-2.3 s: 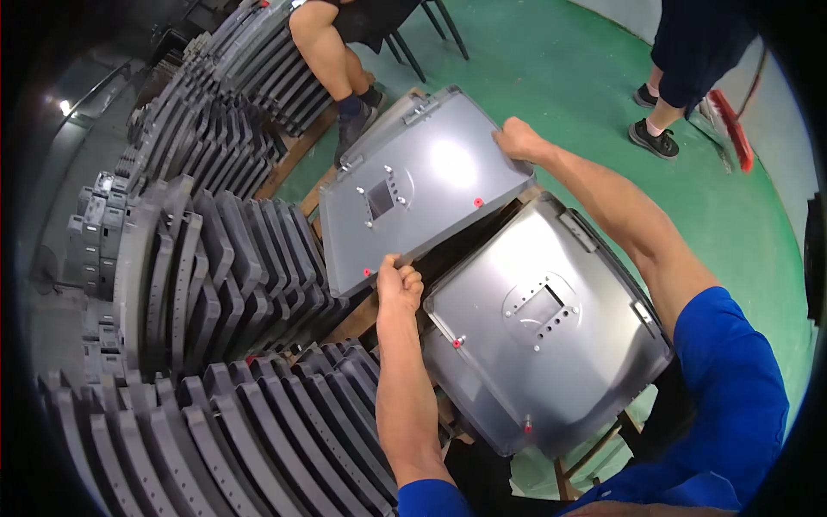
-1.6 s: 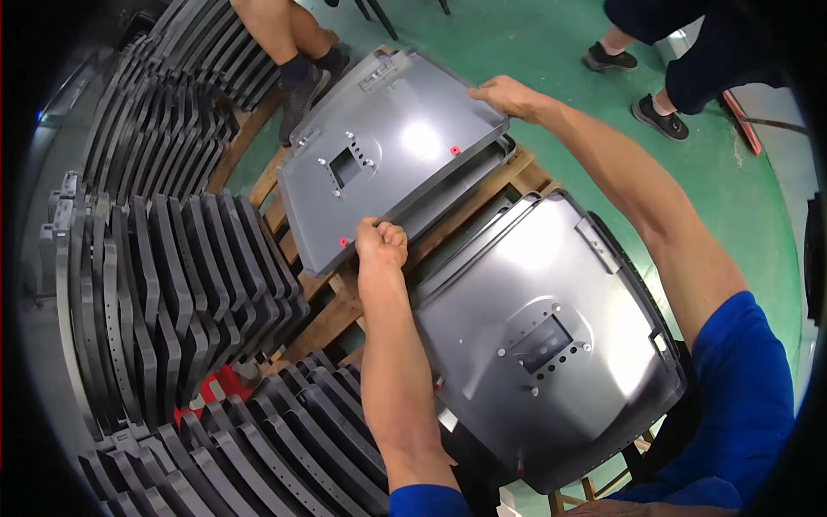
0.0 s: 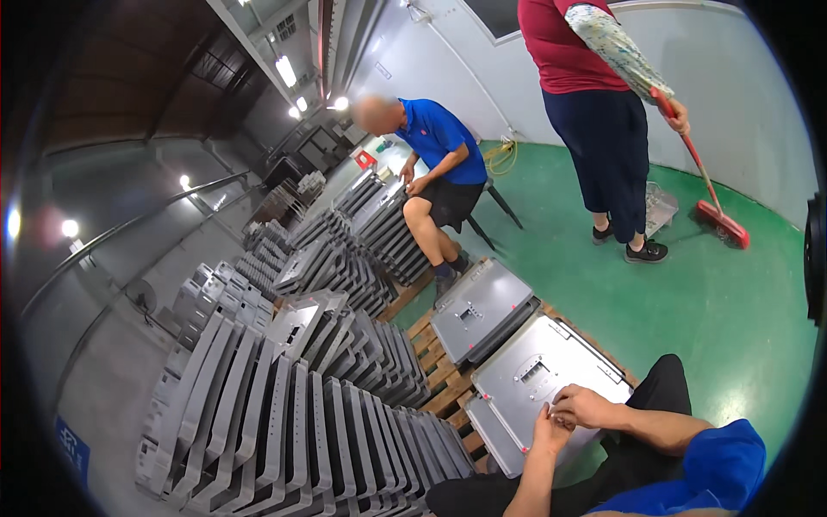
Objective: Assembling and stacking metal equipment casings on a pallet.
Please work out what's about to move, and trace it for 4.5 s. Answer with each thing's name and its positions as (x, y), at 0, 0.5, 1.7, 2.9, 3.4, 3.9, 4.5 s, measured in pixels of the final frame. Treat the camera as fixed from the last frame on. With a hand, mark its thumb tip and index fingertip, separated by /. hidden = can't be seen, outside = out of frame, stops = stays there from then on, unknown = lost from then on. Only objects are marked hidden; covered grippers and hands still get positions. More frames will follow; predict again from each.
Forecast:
left hand: (548, 403)/(563, 402) (562, 411)/(567, 423) (542, 439)/(551, 445) (546, 433)/(555, 441) (547, 432)/(555, 441) (555, 426)/(564, 431) (566, 417)/(575, 418)
right hand: (563, 417)/(557, 410) (578, 390)/(573, 387) (619, 368)/(620, 363) (617, 368)/(614, 365) (617, 369)/(615, 368) (609, 375)/(608, 370) (577, 416)/(573, 408)

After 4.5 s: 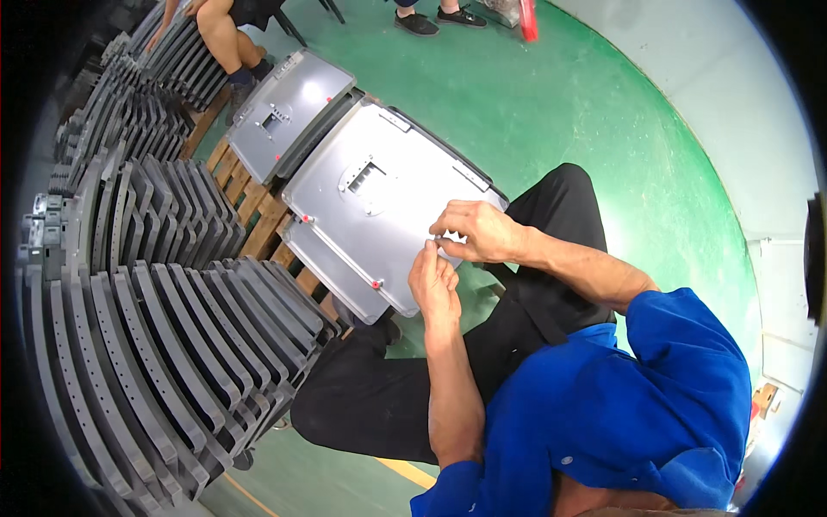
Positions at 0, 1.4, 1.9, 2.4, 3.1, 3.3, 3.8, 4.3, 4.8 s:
left hand: (428, 243)/(440, 244) (421, 251)/(432, 255) (421, 252)/(432, 257) (425, 252)/(436, 257) (408, 254)/(433, 244) (406, 254)/(432, 243) (413, 254)/(432, 245) (434, 245)/(446, 247) (430, 247)/(445, 253)
right hand: (447, 243)/(439, 231) (479, 176)/(475, 175) (480, 181)/(479, 180) (480, 184)/(479, 182) (457, 215)/(445, 205) (450, 267)/(434, 257) (450, 275)/(439, 267) (451, 243)/(444, 233) (449, 249)/(442, 246)

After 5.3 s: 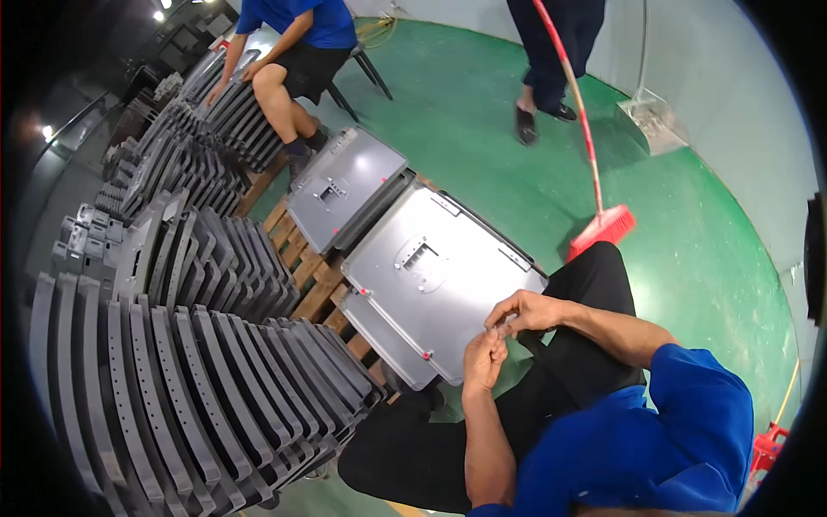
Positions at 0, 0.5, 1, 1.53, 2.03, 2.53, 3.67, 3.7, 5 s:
left hand: (491, 328)/(494, 342) (496, 325)/(493, 338) (481, 323)/(489, 329) (482, 323)/(491, 330) (483, 325)/(493, 332) (470, 323)/(487, 328) (467, 317)/(482, 310) (467, 317)/(482, 310) (460, 318)/(473, 329)
right hand: (502, 331)/(492, 329) (507, 326)/(498, 327) (517, 241)/(516, 238) (516, 248)/(517, 247) (515, 251)/(518, 252) (513, 249)/(516, 249) (487, 333)/(480, 328) (487, 332)/(480, 329) (454, 198)/(454, 195)

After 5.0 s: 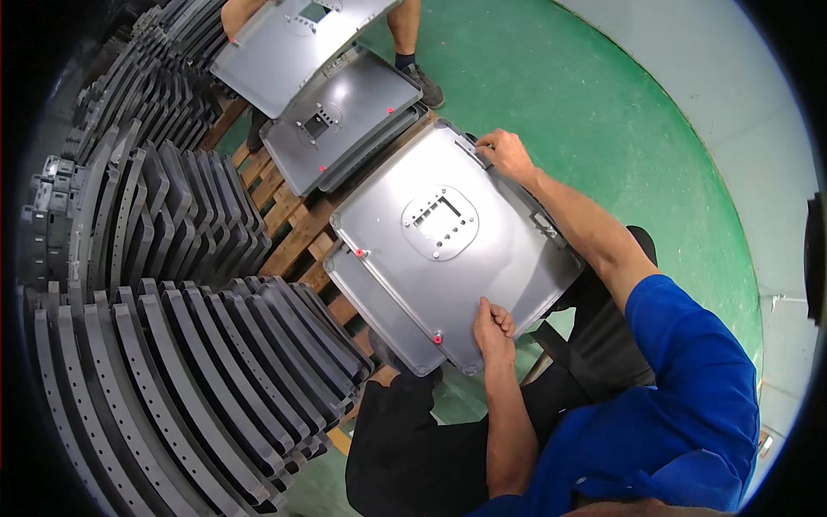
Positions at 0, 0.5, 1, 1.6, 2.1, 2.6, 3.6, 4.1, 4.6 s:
left hand: (480, 299)/(495, 314) (481, 299)/(495, 313) (481, 300)/(495, 314) (482, 298)/(496, 314) (457, 303)/(482, 284) (468, 300)/(489, 294) (461, 302)/(480, 301) stops
right hand: (482, 149)/(480, 145) (480, 150)/(478, 147) (478, 151)/(478, 148) (482, 152)/(476, 146) (500, 315)/(492, 309) (485, 263)/(476, 256) (477, 137)/(470, 136) (474, 141)/(474, 142) (473, 146)/(474, 147)

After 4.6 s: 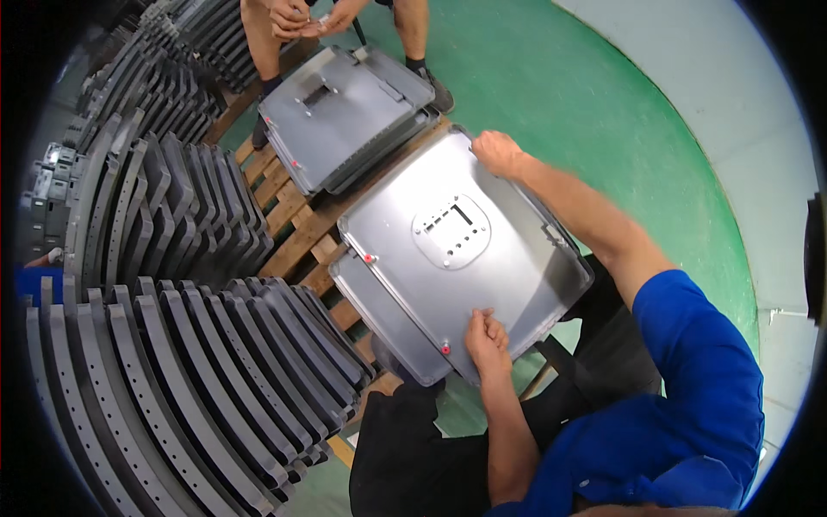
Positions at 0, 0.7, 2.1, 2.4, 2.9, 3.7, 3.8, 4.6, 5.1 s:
grey metal casing panel with red caps: (463, 247) (467, 247) (429, 237) (408, 183) (477, 218) (496, 238) (496, 235) stops
left hand: (471, 312)/(490, 312) (448, 322)/(456, 321) (317, 287)/(306, 296) (373, 383)/(357, 376) (423, 378)/(398, 370) (378, 348)/(374, 307) (392, 348)/(378, 309) (421, 326)/(422, 311) (435, 323)/(438, 304)
right hand: (485, 153)/(486, 154) (516, 168)/(514, 154) (507, 202)/(505, 214) (496, 185)/(490, 194) (559, 230)/(553, 238) (561, 251)/(557, 254) (559, 253)/(555, 254) (548, 267)/(549, 264) (551, 272)/(554, 268)

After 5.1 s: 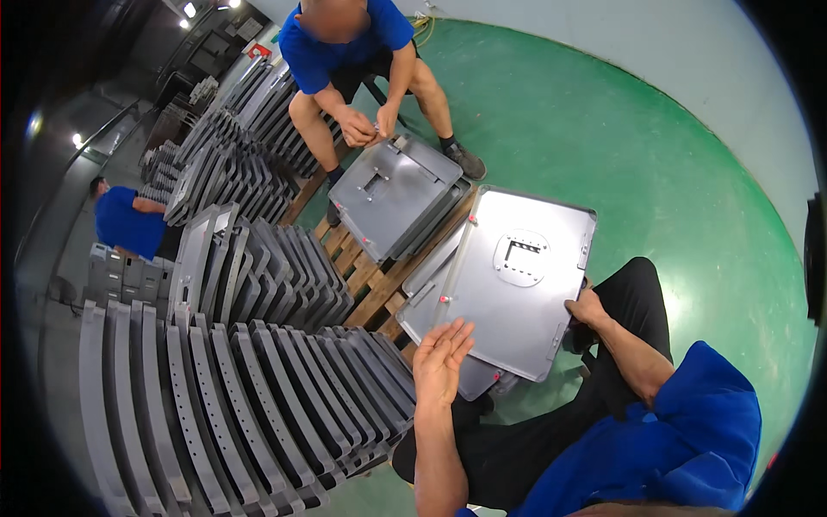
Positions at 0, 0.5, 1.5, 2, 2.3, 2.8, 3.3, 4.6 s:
grey metal casing panel with red caps: (517, 279) (516, 280) (519, 280) (525, 290) (526, 291) (529, 296) stops
left hand: (449, 339)/(451, 327) (461, 334)/(467, 322) (425, 230)/(431, 235) (406, 205)/(408, 208) (406, 196)/(406, 199) (411, 173)/(409, 173) (415, 176)/(414, 174) (418, 177)/(416, 176)
right hand: (568, 303)/(573, 299) (573, 303)/(581, 303) (563, 323)/(565, 322) (561, 329)/(566, 327) (560, 328)/(564, 327) (562, 332)/(566, 331) stops

